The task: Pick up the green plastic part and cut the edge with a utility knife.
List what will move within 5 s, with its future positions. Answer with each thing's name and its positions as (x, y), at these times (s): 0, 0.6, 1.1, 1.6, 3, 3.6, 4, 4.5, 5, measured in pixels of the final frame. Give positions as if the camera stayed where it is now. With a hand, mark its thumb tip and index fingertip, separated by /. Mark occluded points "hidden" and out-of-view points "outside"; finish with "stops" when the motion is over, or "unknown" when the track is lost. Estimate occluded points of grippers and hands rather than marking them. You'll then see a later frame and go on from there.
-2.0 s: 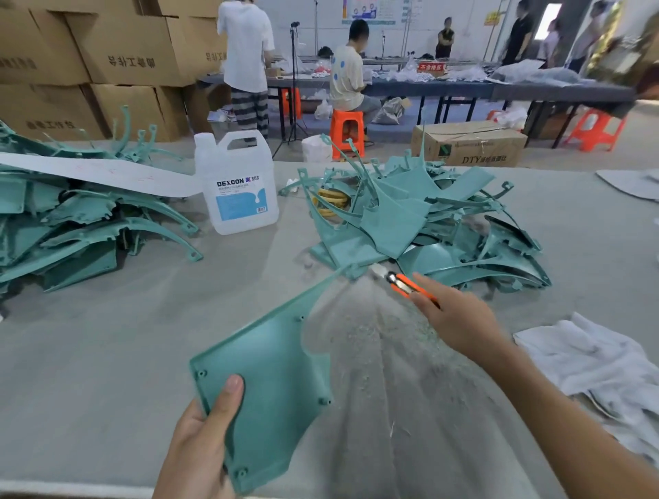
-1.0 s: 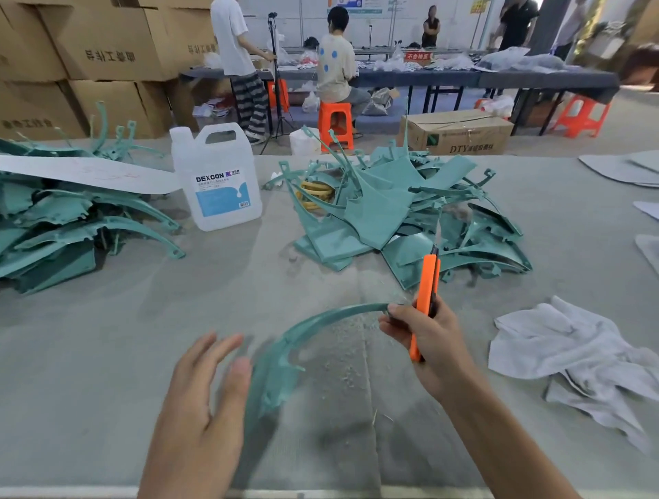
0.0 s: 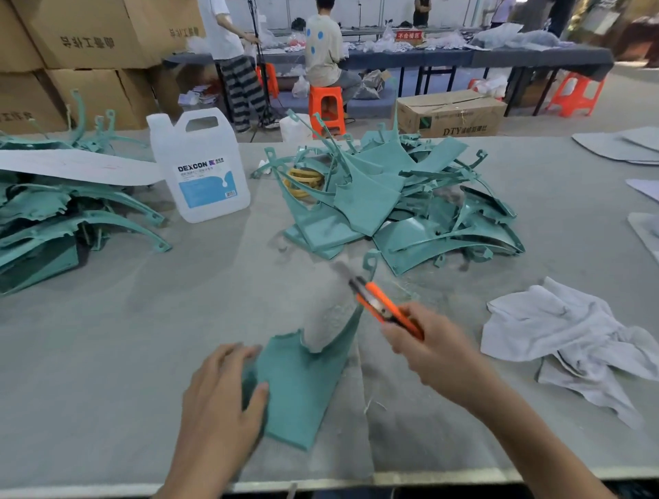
green plastic part: (301, 386) (314, 374) (317, 372) (316, 374) (316, 376) (317, 373) (317, 373) (284, 394) (189, 359)
orange utility knife: (383, 305) (363, 358) (389, 302) (366, 317) (344, 341) (371, 304) (388, 284) (417, 302) (408, 306)
left hand: (269, 386)/(257, 351) (341, 385)/(290, 325) (341, 384)/(291, 322) (341, 386)/(292, 326) (340, 385)/(290, 324) (340, 385)/(292, 325) (340, 383)/(292, 322) (316, 339)/(289, 310) (341, 290)/(328, 302)
right hand: (384, 325)/(388, 331) (370, 371)/(367, 355) (394, 306)/(390, 287) (370, 325)/(374, 312) (369, 332)/(345, 326) (394, 306)/(352, 286) (416, 296)/(381, 269) (425, 328)/(416, 323) (412, 327)/(413, 306)

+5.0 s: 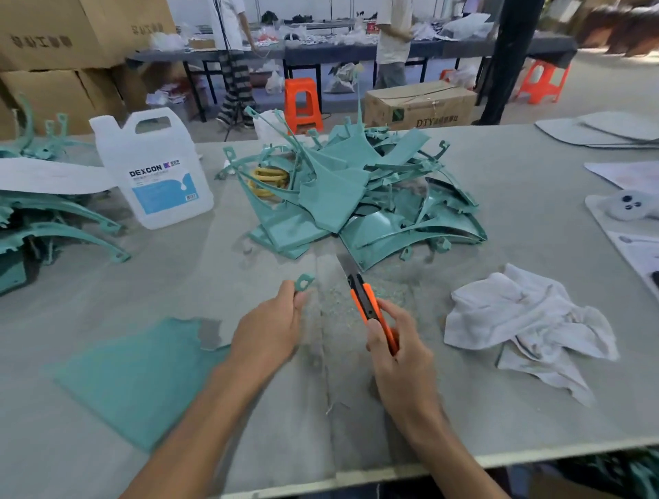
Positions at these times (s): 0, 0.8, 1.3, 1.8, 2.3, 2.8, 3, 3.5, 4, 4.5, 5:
green plastic part: (139, 376) (107, 364) (109, 363) (105, 376) (160, 377) (186, 377) (173, 352) (216, 331) (209, 337) (196, 344) (225, 355)
orange utility knife: (368, 303) (334, 331) (333, 333) (343, 326) (363, 312) (364, 310) (372, 306) (355, 317) (352, 320) (351, 320) (378, 312)
left hand: (301, 291)/(289, 304) (284, 319)/(271, 324) (283, 321)/(273, 327) (282, 317)/(267, 325) (280, 305)/(256, 283) (186, 405)/(129, 379) (160, 354)/(126, 339) (205, 336)/(208, 322) (192, 349)/(197, 326) (180, 354)/(187, 335) (208, 317)/(199, 303)
right hand: (373, 324)/(373, 303) (340, 343)/(338, 323) (344, 344)/(343, 329) (350, 342)/(351, 326) (370, 330)/(378, 306) (373, 328)/(375, 308) (377, 326)/(383, 307) (358, 336)/(365, 318) (357, 338)/(365, 321) (357, 337)/(364, 319) (382, 330)/(384, 307)

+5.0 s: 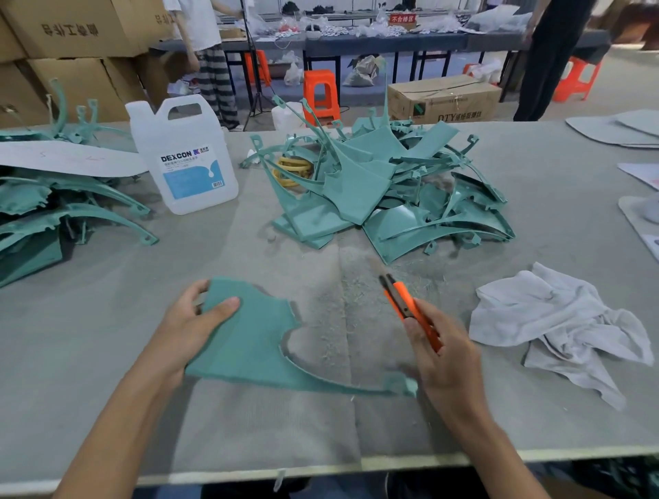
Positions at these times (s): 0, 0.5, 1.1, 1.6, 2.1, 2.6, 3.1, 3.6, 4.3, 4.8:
green plastic part: (252, 337) (288, 328) (289, 326) (290, 325) (290, 328) (293, 327) (294, 325) (296, 325) (295, 329) (295, 330)
orange utility knife: (406, 303) (345, 352) (336, 345) (335, 347) (343, 336) (346, 326) (348, 325) (364, 328) (356, 321) (360, 321)
left hand: (238, 300)/(229, 286) (270, 299)/(278, 278) (270, 300)/(274, 278) (269, 299)/(274, 277) (269, 296)/(273, 278) (269, 296)/(272, 277) (269, 296)/(272, 277) (279, 294)/(280, 278) stops
right hand: (409, 321)/(411, 299) (362, 366)/(349, 339) (355, 358)/(341, 337) (361, 366)/(340, 341) (360, 360)/(350, 329) (360, 346)/(353, 322) (361, 345)/(354, 322) (384, 342)/(373, 317) (376, 332)/(361, 315) (379, 334)/(364, 312)

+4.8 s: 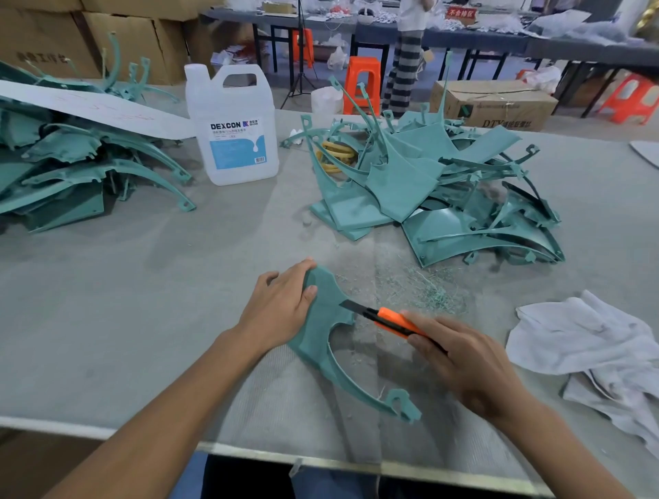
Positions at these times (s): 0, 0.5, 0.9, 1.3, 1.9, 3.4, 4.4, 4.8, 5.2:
green plastic part: (321, 319) (323, 318) (323, 317) (325, 315) (326, 303) (285, 290) (283, 291) (284, 287) (286, 286)
orange utility knife: (394, 322) (407, 309) (403, 310) (413, 297) (410, 315) (341, 296) (340, 294) (359, 242) (366, 236)
left hand: (311, 284)/(315, 263) (311, 283)/(313, 259) (312, 282)/(314, 260) (318, 287)/(310, 262) (322, 338)/(318, 288) (283, 330)/(271, 272) stops
right hand: (415, 338)/(399, 314) (420, 323)/(407, 301) (416, 324)/(405, 301) (424, 318)/(422, 289) (417, 332)/(422, 302) (350, 299)/(350, 302) (349, 297)/(349, 299) (364, 252)/(365, 262) (374, 244)/(375, 255)

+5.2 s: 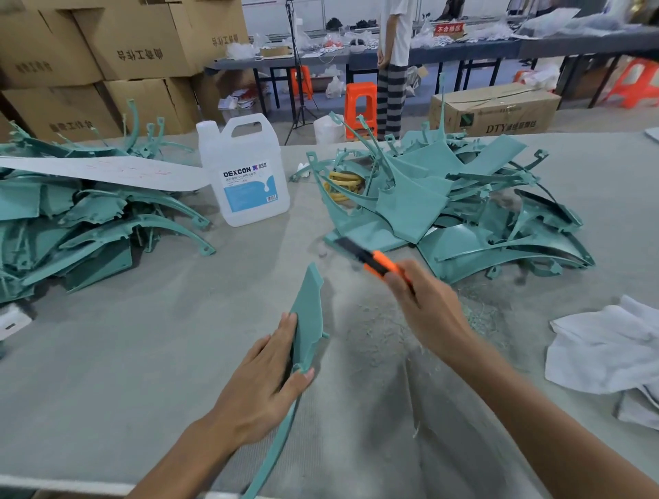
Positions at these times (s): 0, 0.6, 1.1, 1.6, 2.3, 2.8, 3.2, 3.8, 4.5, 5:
green plastic part: (308, 324) (304, 324) (331, 331) (344, 333) (355, 315) (356, 316) (358, 314) (357, 315) (362, 293) (361, 294)
orange utility knife: (381, 265) (361, 287) (368, 262) (424, 267) (407, 309) (401, 303) (439, 300) (408, 300) (393, 336) (388, 336)
left hand: (308, 368)/(291, 311) (306, 368)/(289, 311) (312, 371)/(311, 321) (372, 372)/(360, 307) (348, 323)/(352, 294) (349, 324)/(355, 294) (347, 327)/(352, 298) (349, 323)/(350, 294) (354, 306)/(347, 282) (353, 306)/(348, 283)
right hand: (390, 273)/(393, 282) (366, 293)/(374, 298) (345, 284)/(343, 282) (387, 277)/(398, 285) (413, 332)/(405, 305) (410, 323)/(400, 285) (443, 309)/(436, 297) (415, 320)/(402, 304) (397, 340)/(390, 345) (390, 337)/(378, 328)

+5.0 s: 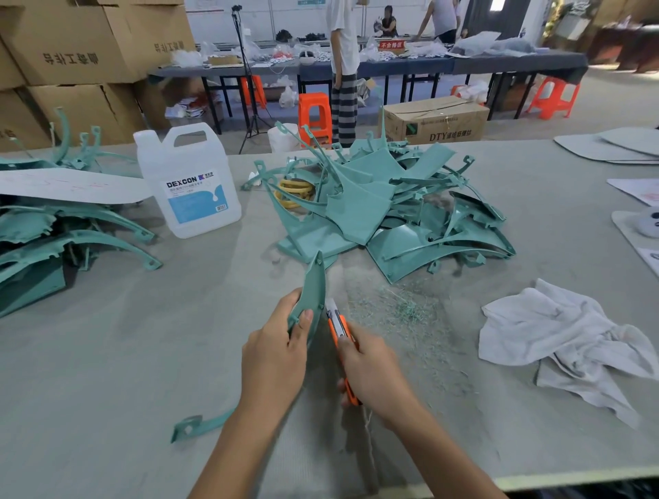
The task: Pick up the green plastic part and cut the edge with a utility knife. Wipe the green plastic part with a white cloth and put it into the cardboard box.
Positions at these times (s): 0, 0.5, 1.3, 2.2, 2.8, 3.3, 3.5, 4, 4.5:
green plastic part: (312, 296) (315, 295) (310, 295) (307, 294) (304, 293) (303, 296) (304, 294) (304, 301) (286, 279)
orange utility knife: (341, 334) (333, 336) (344, 283) (328, 306) (335, 328) (321, 263) (358, 267) (422, 356) (422, 356)
white cloth: (564, 337) (564, 337) (564, 337) (564, 337) (564, 337) (564, 337) (564, 337) (544, 325) (529, 298)
left hand: (304, 308)/(300, 286) (311, 315)/(309, 290) (302, 310)/(303, 286) (301, 308)/(299, 286) (297, 304)/(290, 284) (295, 302)/(294, 285) (295, 305)/(294, 292) (302, 313)/(294, 304) (260, 275)/(272, 266)
right hand: (342, 335)/(330, 328) (335, 334)/(317, 334) (347, 284)/(343, 254) (332, 304)/(315, 292) (338, 324)/(334, 328) (325, 258)/(312, 241) (360, 276)/(360, 274) (512, 327)/(533, 302) (506, 293)/(514, 301)

